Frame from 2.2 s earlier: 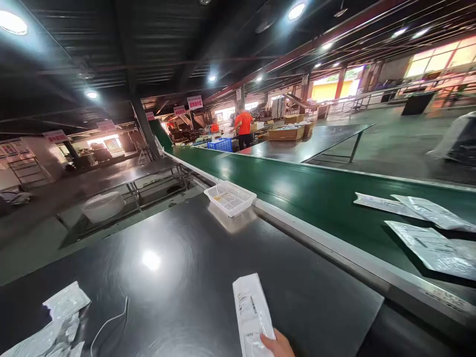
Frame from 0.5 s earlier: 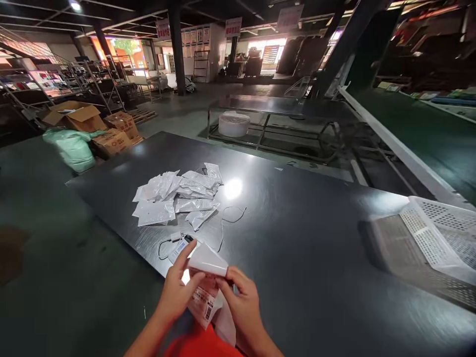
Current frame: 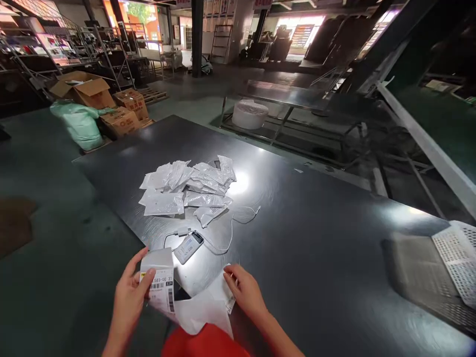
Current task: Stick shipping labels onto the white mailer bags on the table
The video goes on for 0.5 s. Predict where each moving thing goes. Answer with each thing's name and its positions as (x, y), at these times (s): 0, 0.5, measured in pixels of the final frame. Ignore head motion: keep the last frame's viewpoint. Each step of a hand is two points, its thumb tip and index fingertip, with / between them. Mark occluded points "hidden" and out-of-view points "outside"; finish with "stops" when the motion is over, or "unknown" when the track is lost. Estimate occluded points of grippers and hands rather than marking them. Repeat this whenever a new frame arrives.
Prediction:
left hand: (159, 268)/(147, 249) (157, 272)/(158, 273)
right hand: (225, 273)/(222, 274) (196, 259)/(190, 249)

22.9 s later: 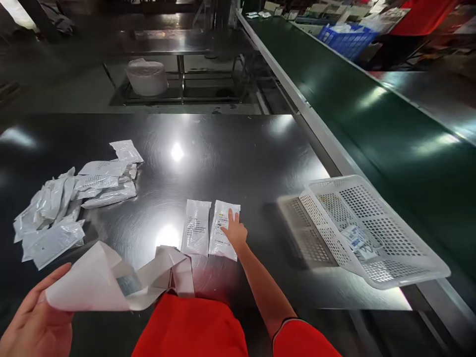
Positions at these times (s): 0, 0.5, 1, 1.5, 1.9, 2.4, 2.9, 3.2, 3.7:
strip of shipping labels on backing paper: hidden (124, 269) (135, 297) (148, 306) (156, 305) (151, 282) (119, 275) (125, 271) (130, 261)
shipping label: hidden hidden (136, 306) (149, 314) (159, 312) (222, 210) (203, 225) (196, 230) (198, 226)
right hand: (224, 226)/(230, 211) (216, 225)/(218, 214) (138, 295)/(143, 293) (158, 309)/(159, 310) (165, 295)/(164, 296) (233, 202)/(236, 201) unknown

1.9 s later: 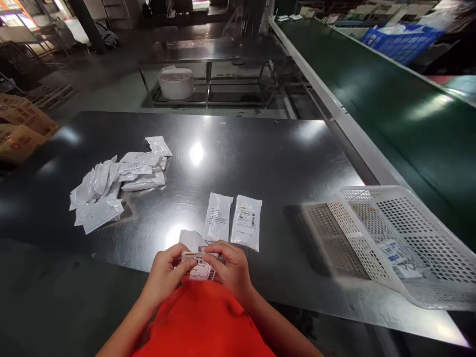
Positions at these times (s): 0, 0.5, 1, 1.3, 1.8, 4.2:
strip of shipping labels on backing paper: (196, 260) (187, 248) (163, 237) (166, 236) (169, 230) (153, 249)
shipping label: (199, 266) (252, 196) (227, 215) (218, 221) (219, 218) hidden
left hand: (196, 260)/(192, 260) (166, 245)/(165, 252) (115, 229)/(131, 228) (123, 223)/(134, 224) (139, 219)/(140, 223) (120, 244)/(133, 223)
right hand: (204, 253)/(202, 255) (265, 189)/(267, 190) unknown

